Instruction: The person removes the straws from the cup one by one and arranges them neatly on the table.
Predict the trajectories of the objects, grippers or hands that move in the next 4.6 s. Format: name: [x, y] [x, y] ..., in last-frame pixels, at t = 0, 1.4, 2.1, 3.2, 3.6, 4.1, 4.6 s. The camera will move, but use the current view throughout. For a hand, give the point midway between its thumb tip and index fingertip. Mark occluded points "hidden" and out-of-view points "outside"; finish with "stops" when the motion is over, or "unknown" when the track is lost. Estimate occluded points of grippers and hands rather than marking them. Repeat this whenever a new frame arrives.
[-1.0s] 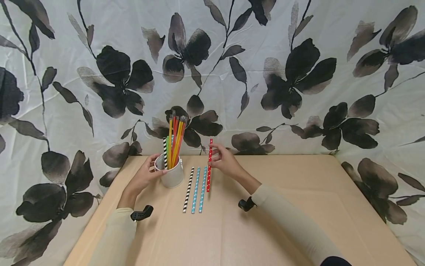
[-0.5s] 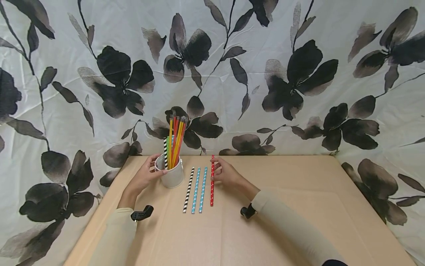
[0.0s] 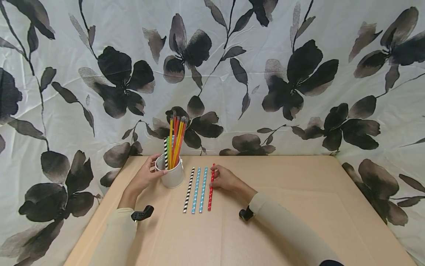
right hand: [209, 178] [208, 183] [204, 177] [182, 155] [173, 148] [171, 149] [170, 150]

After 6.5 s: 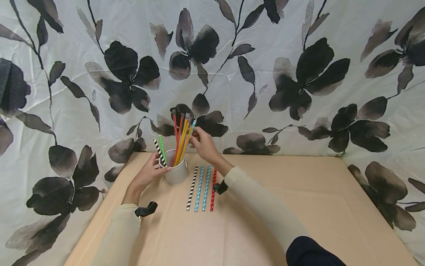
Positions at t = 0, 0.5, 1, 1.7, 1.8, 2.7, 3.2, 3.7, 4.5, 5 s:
blue patterned paper straw: [186, 143] [191, 139] [200, 142] [211, 152] [212, 153] [221, 172] [222, 184] [220, 190] stops
right hand: [187, 134] [193, 123] [202, 125] [212, 136] [213, 139] [220, 159] [220, 170] [219, 177] stops

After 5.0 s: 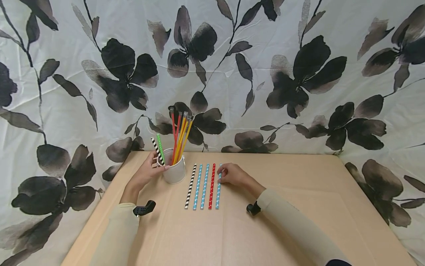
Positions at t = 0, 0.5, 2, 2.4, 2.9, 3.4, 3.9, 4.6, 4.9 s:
blue patterned paper straw: [219, 186] [217, 188] [206, 202] stops
right hand: [217, 178] [217, 178] [186, 156] [174, 153] [163, 149] [157, 144] [155, 144] [163, 146] [163, 157]

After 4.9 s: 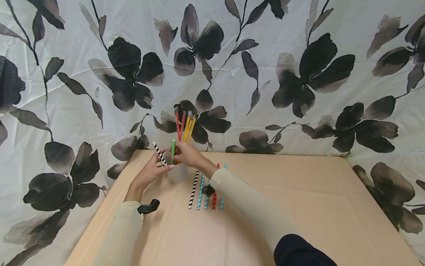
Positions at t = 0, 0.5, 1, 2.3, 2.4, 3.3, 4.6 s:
green paper straw: [173, 157] [179, 146] [186, 137] [217, 148] [219, 150] [232, 178] [213, 201]
right hand: [169, 155] [174, 140] [183, 130] [214, 137] [217, 139] [229, 168] [224, 188]

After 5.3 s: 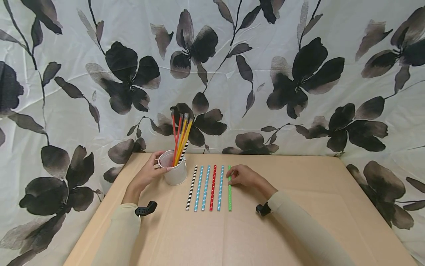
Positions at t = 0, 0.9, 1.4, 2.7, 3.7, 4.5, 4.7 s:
green paper straw: [230, 188] [218, 176] stops
black-and-white striped paper straw: [183, 155] [183, 155] [183, 155] [182, 154] [183, 154] [199, 143] [205, 145]
right hand: [227, 181] [217, 166] [204, 158] [182, 148] [183, 149] [200, 131] [204, 130]

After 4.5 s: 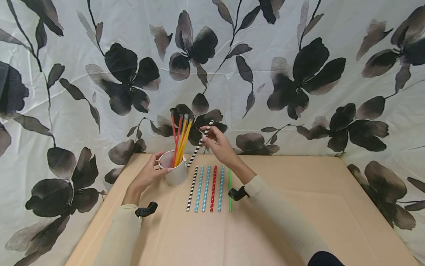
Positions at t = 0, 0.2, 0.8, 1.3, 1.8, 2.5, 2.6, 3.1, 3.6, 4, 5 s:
black-and-white striped paper straw: [200, 144] [205, 147] [218, 150] [227, 153] [233, 161] [238, 178] [238, 180] [238, 187] stops
right hand: [201, 134] [205, 133] [218, 138] [226, 141] [232, 151] [236, 168] [236, 170] [234, 177] [233, 178] [235, 176] [219, 156]

